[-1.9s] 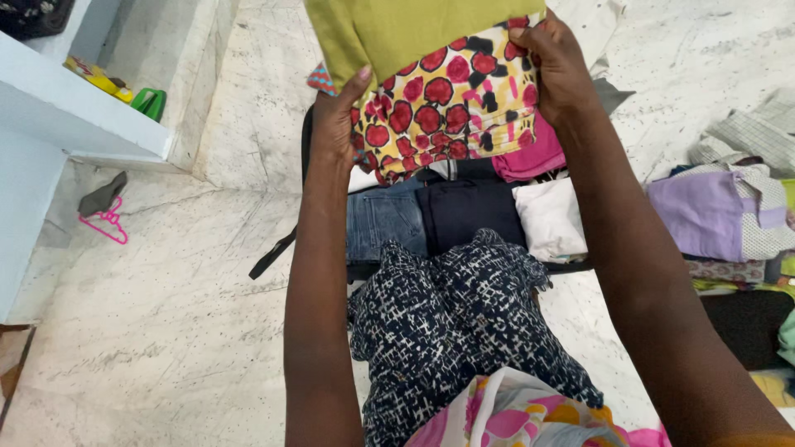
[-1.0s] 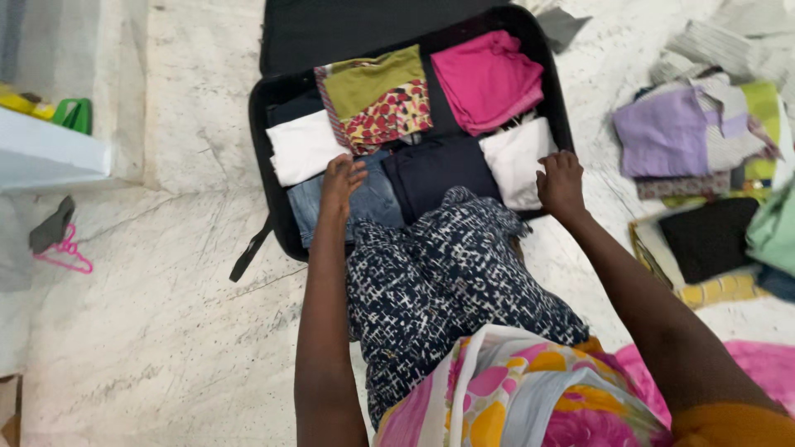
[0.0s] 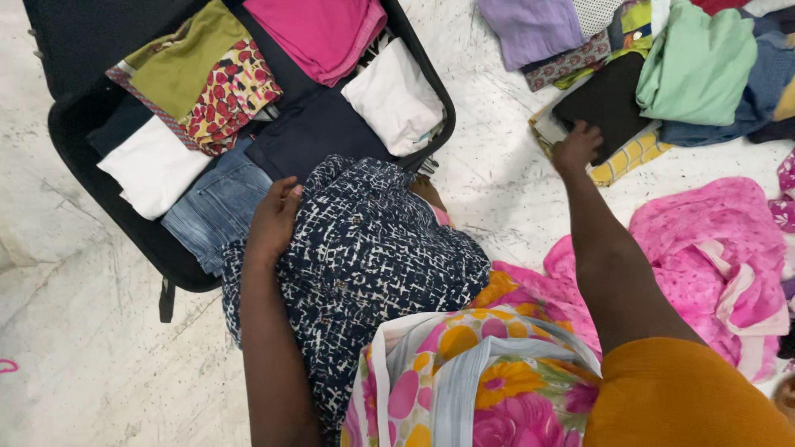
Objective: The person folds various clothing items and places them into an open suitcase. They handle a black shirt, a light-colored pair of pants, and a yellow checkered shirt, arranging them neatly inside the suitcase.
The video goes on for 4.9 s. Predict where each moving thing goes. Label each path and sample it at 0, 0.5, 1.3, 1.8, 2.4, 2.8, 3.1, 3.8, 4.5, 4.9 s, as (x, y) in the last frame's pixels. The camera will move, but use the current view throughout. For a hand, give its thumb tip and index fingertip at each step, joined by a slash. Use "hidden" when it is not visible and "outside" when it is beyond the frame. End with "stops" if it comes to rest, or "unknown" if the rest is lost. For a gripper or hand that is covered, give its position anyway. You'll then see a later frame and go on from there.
black shirt: (605, 106) (593, 95) (530, 162) (531, 161) (529, 171) (532, 125) (380, 176) (288, 286) (326, 258) (207, 235)
light grey pants: (553, 128) (551, 130) (477, 175) (495, 194) stops
yellow checkered shirt: (627, 158) (619, 141) (524, 212) (527, 226) stops
left hand: (299, 187)/(292, 179) (282, 176)/(280, 171) (294, 163)/(290, 161) (293, 158)/(290, 159) (292, 157)/(290, 157) (291, 151)/(286, 144) (178, 208)/(225, 169) (248, 292)/(224, 272) (300, 276)/(255, 249) (270, 289)/(227, 266)
right hand: (557, 137)/(581, 116) (587, 130)/(576, 139) (505, 211)/(513, 211) (524, 152)/(515, 127) (525, 169)/(518, 143) (544, 123)/(561, 101) (400, 188)/(414, 192) (337, 264)/(275, 262) (398, 201)/(344, 203) (156, 253)/(42, 268)

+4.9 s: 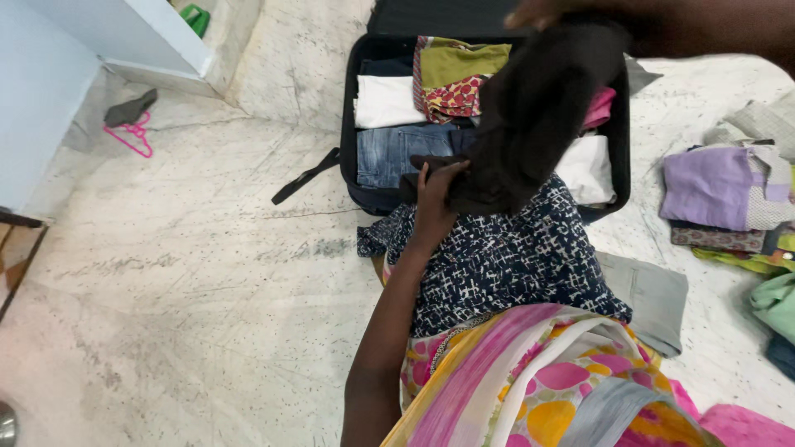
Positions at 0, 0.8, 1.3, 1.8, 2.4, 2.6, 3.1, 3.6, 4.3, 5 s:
black shirt: (528, 124) (479, 218) (505, 221) (556, 204) (553, 212) (548, 215) (562, 207) (480, 208) (479, 221) (503, 219)
left hand: (467, 202)/(464, 166) (378, 272)/(370, 246) (516, 211)/(494, 187) (523, 198)/(490, 163) (519, 242)/(516, 214) (518, 258)/(497, 225) (558, 239)/(548, 206) (405, 194)/(452, 170) (377, 203)/(420, 173) (410, 201)/(416, 179)
right hand: (589, 90)/(544, 55) (631, 200)/(610, 187) (555, 210)/(572, 168) (703, 154)/(694, 144) (710, 169)/(722, 147) (710, 164)/(713, 146) (736, 149)/(755, 123) (544, 237)/(547, 188) (543, 203)/(544, 189) (603, 196)/(609, 190)

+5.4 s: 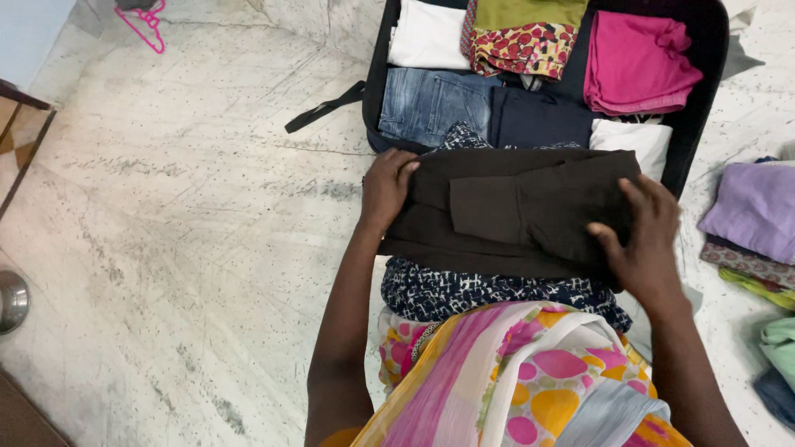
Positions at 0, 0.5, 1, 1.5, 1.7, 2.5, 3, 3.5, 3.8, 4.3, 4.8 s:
black shirt: (515, 211) (516, 205) (530, 198) (503, 202) (513, 204) (424, 181) (424, 199) (441, 191) (454, 196) (412, 207) outside
left hand: (418, 163)/(415, 154) (401, 145)/(396, 145) (386, 209)/(376, 202) (418, 191)/(420, 153) (468, 200)/(474, 147) (438, 189)/(462, 168) (407, 229)/(430, 221) (432, 168)/(434, 136) (439, 185)/(433, 155) (397, 207)/(383, 178) (499, 163)/(472, 115)
right hand: (588, 234)/(619, 189) (555, 227)/(547, 191) (657, 186)/(633, 171) (522, 229)/(530, 183) (601, 204)/(637, 178) (444, 219)/(434, 172) (442, 226)/(433, 188) (448, 227)/(441, 198) (465, 199)/(484, 169) (399, 215)/(414, 176) (562, 8)/outside

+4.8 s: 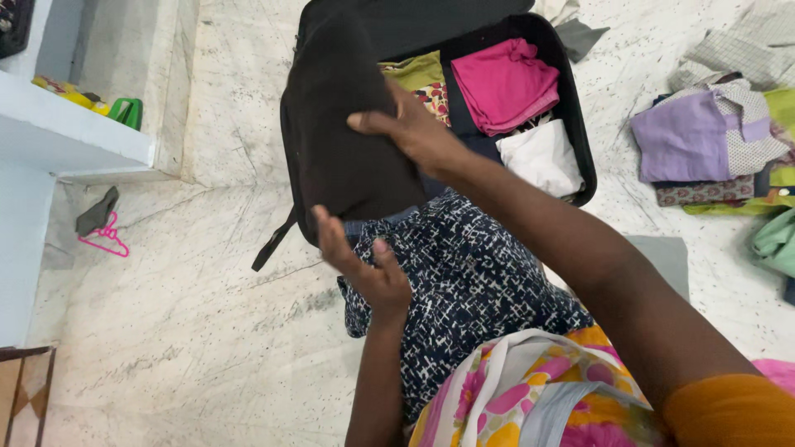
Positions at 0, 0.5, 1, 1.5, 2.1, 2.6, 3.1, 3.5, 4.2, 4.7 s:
black shirt: (348, 118) (447, 68) (466, 155) (466, 158) (510, 70) (519, 180) stops
light grey pants: (658, 261) (658, 261) (658, 261) (658, 261) (658, 261) (658, 261) (658, 261) (658, 261) (658, 261) (634, 252)
left hand: (377, 239)/(336, 217) (428, 214)/(422, 206) (429, 206)/(425, 202) (430, 206)/(426, 201) (427, 206)/(422, 201) (428, 207)/(426, 204) (418, 218)/(413, 212) (426, 214)/(420, 211) (413, 219)/(411, 213) (418, 203)/(415, 201)
right hand: (355, 123)/(353, 79) (496, 56)/(485, 37) (488, 181)/(500, 155) (477, 157)/(496, 143) (530, 101)/(543, 84) (536, 208)/(539, 182) (509, 228)/(533, 173) (511, 213)/(529, 166) (488, 246)/(486, 241) (641, 280)/(678, 281)

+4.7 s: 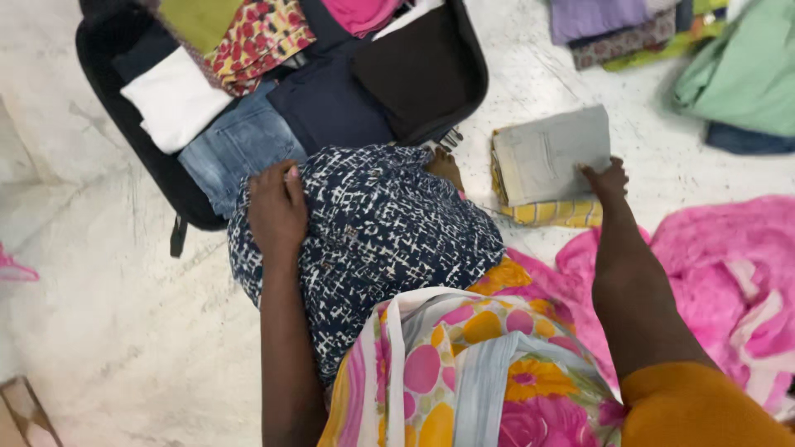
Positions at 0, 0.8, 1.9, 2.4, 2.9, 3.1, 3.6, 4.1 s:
olive green and red floral garment: (230, 31) (230, 31) (230, 31) (230, 31) (230, 31) (230, 31) (230, 31) (280, 59)
light grey pants: (553, 155) (517, 186) (277, 294) (290, 284) (305, 262) (305, 258) (309, 271) (314, 250)
left hand: (292, 171)/(291, 165) (287, 174)/(286, 178) (145, 361)/(169, 305) (321, 252)/(281, 222) (329, 248)/(293, 219) (327, 247)/(291, 218) (327, 251)/(292, 222) (326, 259)/(301, 231)
right hand: (570, 162)/(606, 151) (554, 172)/(570, 161) (366, 231)/(369, 195) (325, 253)/(303, 213) (338, 242)/(320, 203) (338, 238)/(321, 196) (317, 93)/(322, 65) (319, 56)/(331, 40)

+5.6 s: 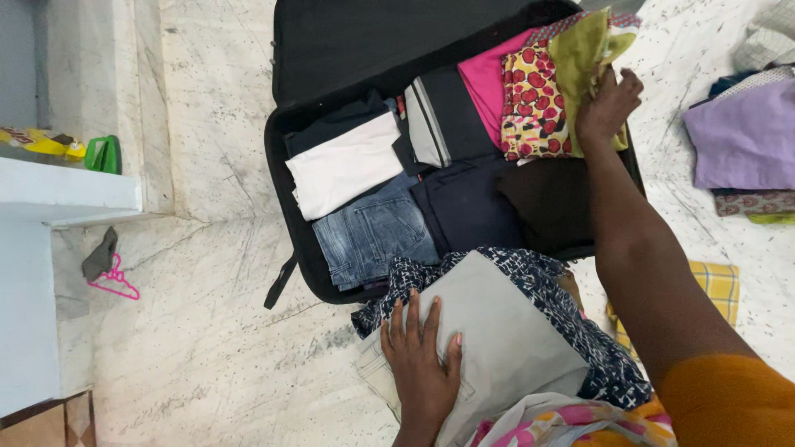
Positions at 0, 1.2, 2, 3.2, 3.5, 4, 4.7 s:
olive green and red floral garment: (565, 89) hidden (518, 108) stops
light grey pants: (478, 341) (467, 319) (479, 339) (471, 333) (459, 325) (482, 294) (461, 329)
left hand: (456, 337)/(436, 300) (448, 325)/(428, 286) (461, 318)/(439, 282) (465, 385)/(433, 348) (460, 342)/(414, 304) (422, 254)/(417, 235) (382, 385)/(384, 344)

